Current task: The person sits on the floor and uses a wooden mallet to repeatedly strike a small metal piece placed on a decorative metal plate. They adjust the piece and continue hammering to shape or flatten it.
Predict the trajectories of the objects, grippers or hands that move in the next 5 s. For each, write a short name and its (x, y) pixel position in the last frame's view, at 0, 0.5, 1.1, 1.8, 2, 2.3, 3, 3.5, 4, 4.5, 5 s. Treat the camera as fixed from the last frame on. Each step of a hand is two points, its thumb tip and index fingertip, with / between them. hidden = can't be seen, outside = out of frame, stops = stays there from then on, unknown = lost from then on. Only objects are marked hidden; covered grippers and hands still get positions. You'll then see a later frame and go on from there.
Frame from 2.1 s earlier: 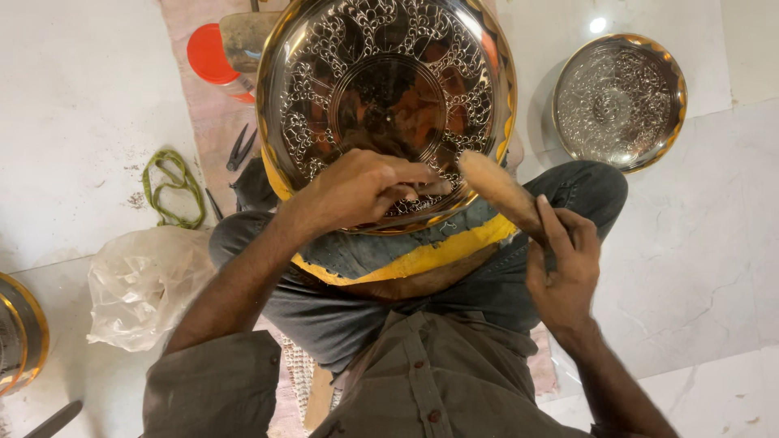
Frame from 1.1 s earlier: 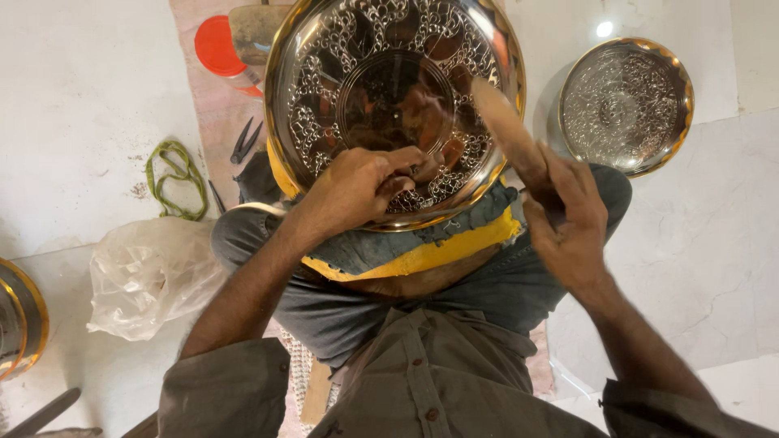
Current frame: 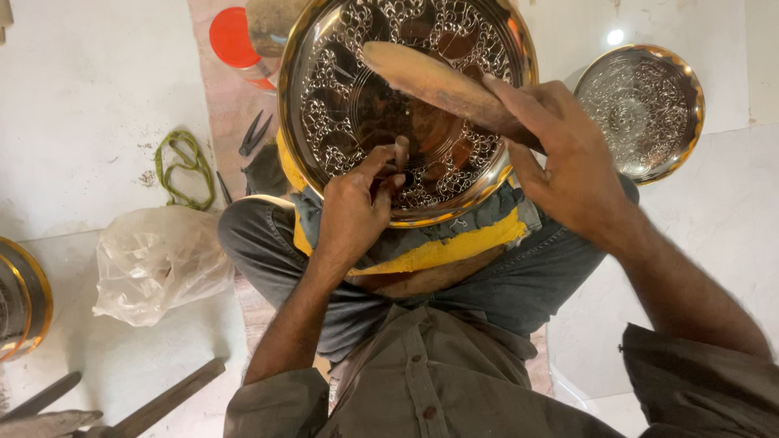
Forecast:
wooden mallet stick: (469, 100) (454, 99) (502, 120) (449, 114) (439, 127) (445, 143) (458, 149) (461, 126) (466, 127) (445, 131) (457, 128)
small metal chisel: (397, 158) (383, 168) (375, 172) (369, 180) (364, 190) (365, 192) (368, 199) (371, 203) (367, 199) (364, 199) (376, 184)
left hand: (392, 180)/(399, 150) (390, 185)/(382, 161) (388, 185)/(377, 157) (387, 187)/(377, 171) (386, 192)/(372, 186) (385, 205)/(370, 192) (382, 210)/(365, 196) (392, 195)/(380, 193) (387, 195)/(379, 186) (385, 196)/(376, 187) (389, 191)/(385, 180)
right hand: (513, 147)/(481, 100) (506, 134)/(480, 77) (515, 145)/(471, 107) (487, 134)/(429, 101) (465, 145)/(405, 121) (435, 182)/(386, 154) (412, 207)/(372, 173) (427, 177)/(385, 133) (474, 152)/(418, 121) (463, 158)/(401, 121) (480, 153)/(424, 125)

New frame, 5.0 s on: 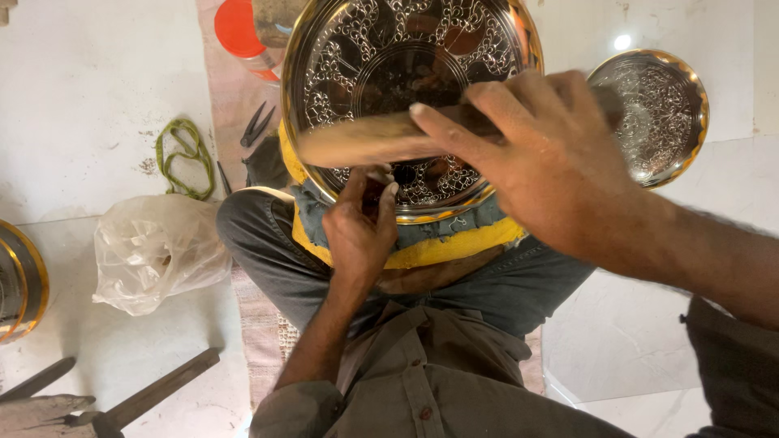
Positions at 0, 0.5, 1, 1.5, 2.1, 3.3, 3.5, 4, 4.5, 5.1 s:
wooden mallet stick: (460, 127) (526, 109) (482, 111) (518, 112) (503, 127) (542, 210) (514, 224) (544, 237) (536, 241) (522, 242)
small metal chisel: (376, 180) (387, 167) (380, 165) (383, 170) (381, 169) (442, 185) (443, 194) (449, 196) (440, 192) (443, 207)
left hand: (389, 188)/(386, 177) (400, 179)/(395, 168) (396, 177)/(388, 162) (397, 180)/(391, 167) (383, 174)/(382, 160) (417, 183)/(454, 177) (417, 187)/(452, 186) (420, 192)/(462, 186) (419, 189)/(449, 183) (422, 199)/(457, 202)
right hand: (481, 153)/(427, 122) (523, 154)/(475, 99) (514, 143)/(467, 98) (510, 132)/(453, 93) (541, 158)/(507, 118) (537, 249)/(570, 207) (520, 256)/(545, 221) (518, 262)/(538, 236) (524, 265)/(557, 240) (511, 270)/(541, 243)

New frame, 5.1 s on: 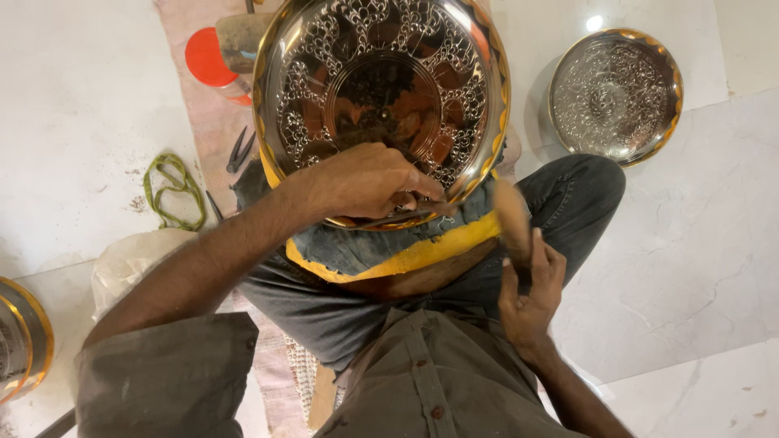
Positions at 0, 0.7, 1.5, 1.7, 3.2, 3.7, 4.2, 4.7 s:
wooden mallet stick: (516, 231) (530, 247) (503, 212) (518, 207) (539, 119) (557, 71) (531, 118) hidden
small metal chisel: (432, 207) (429, 209) (295, 160) (265, 184) (250, 106) (260, 161) (200, 204) hidden
left hand: (410, 201)/(446, 200) (411, 208)/(438, 201) (313, 173)/(300, 153) (285, 195)/(266, 177) (265, 98)/(254, 79) (272, 148)/(273, 146) (198, 186)/(204, 178) (281, 186)/(277, 177)
right hand: (509, 261)/(535, 230) (511, 269)/(525, 242) (497, 255)/(516, 216) (501, 248)/(516, 215) (502, 145)/(517, 128) (513, 100)/(540, 78) (515, 132)/(517, 134) (485, 148)/(484, 137)

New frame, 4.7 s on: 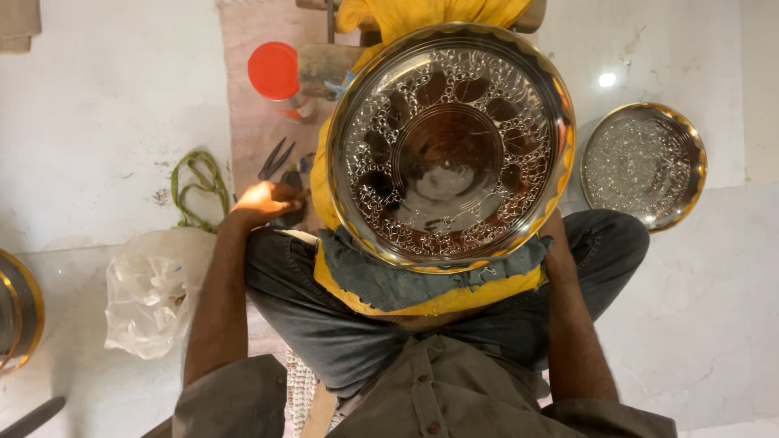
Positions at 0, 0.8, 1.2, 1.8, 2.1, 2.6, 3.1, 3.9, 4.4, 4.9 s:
dark metal divider compass: (275, 161) (250, 140) (400, 231) (449, 251) (453, 248) (454, 236) (445, 230) (443, 229) (443, 234) (442, 241)
left hand: (309, 201)/(305, 191) (265, 127)/(254, 123) (404, 252)/(388, 244) (426, 248)/(401, 202) (431, 249)/(399, 199) (435, 239)/(374, 182) (436, 236)/(362, 181) (435, 236)/(364, 181) (435, 236)/(421, 198) (434, 233)/(428, 212)
right hand: (515, 196)/(514, 185) (586, 223)/(600, 211) (427, 289)/(445, 227) (448, 275)/(453, 228) (451, 272)/(454, 228) (463, 254)/(459, 220) (457, 253)/(453, 216) (456, 252)/(452, 214) (458, 259)/(442, 212) (479, 226)/(453, 241)

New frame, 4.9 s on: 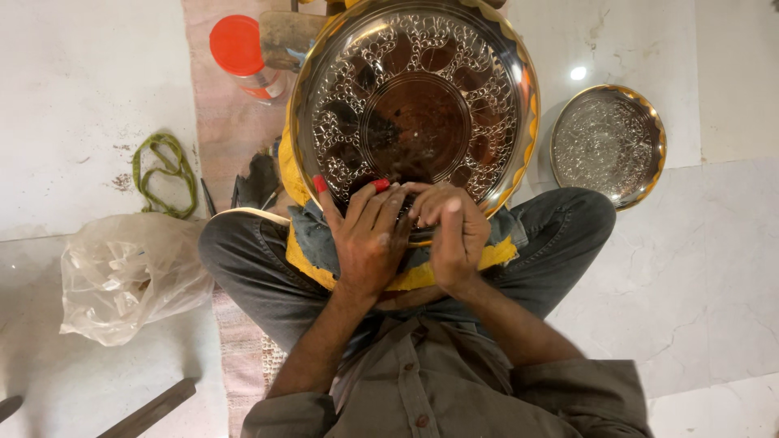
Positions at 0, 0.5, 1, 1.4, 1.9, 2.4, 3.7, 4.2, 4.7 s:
dark metal divider compass: (413, 214) (409, 211) (405, 207) (402, 205) (405, 197) hidden (434, 211) stops
left hand: (407, 211)/(400, 190) (352, 190)/(325, 168) (314, 142)/(296, 112) (306, 146)/(294, 118) (310, 144)/(296, 116) (409, 212)/(409, 182) (313, 124)/(312, 105) (376, 199)/(391, 181) (373, 195)/(385, 181)
right hand: (449, 198)/(425, 216) (462, 201)/(431, 231) (454, 199)/(428, 232) (472, 195)/(440, 224) (477, 193)/(446, 223) (478, 203)/(444, 231) (507, 221)/(452, 228) (515, 219)/(459, 226) (514, 215)/(461, 224)

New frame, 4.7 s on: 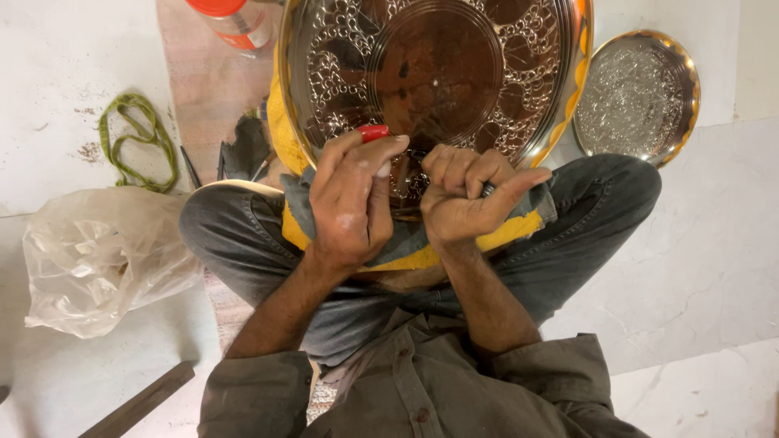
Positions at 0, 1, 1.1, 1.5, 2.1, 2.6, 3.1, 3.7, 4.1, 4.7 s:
dark metal divider compass: (455, 178) (457, 177) (463, 179) (457, 190) (434, 169) (491, 187) (490, 176) (486, 173) (486, 171) (460, 181)
left hand: (382, 160)/(398, 142) (418, 169)/(415, 146) (422, 169)/(417, 143) (422, 171)/(414, 155) (424, 121)/(438, 82) (539, 184)/(483, 186) (541, 161)/(505, 179) (537, 148)/(503, 175) (537, 146)/(494, 175) (418, 118)/(433, 109)
right hand: (546, 181)/(481, 193) (523, 167)/(462, 180) (529, 175)/(468, 185) (531, 196)/(470, 206) (523, 176)/(483, 199) (536, 164)/(494, 173) (542, 153)/(496, 159) (546, 166)/(497, 133) (546, 166)/(488, 157) (543, 190)/(484, 204)

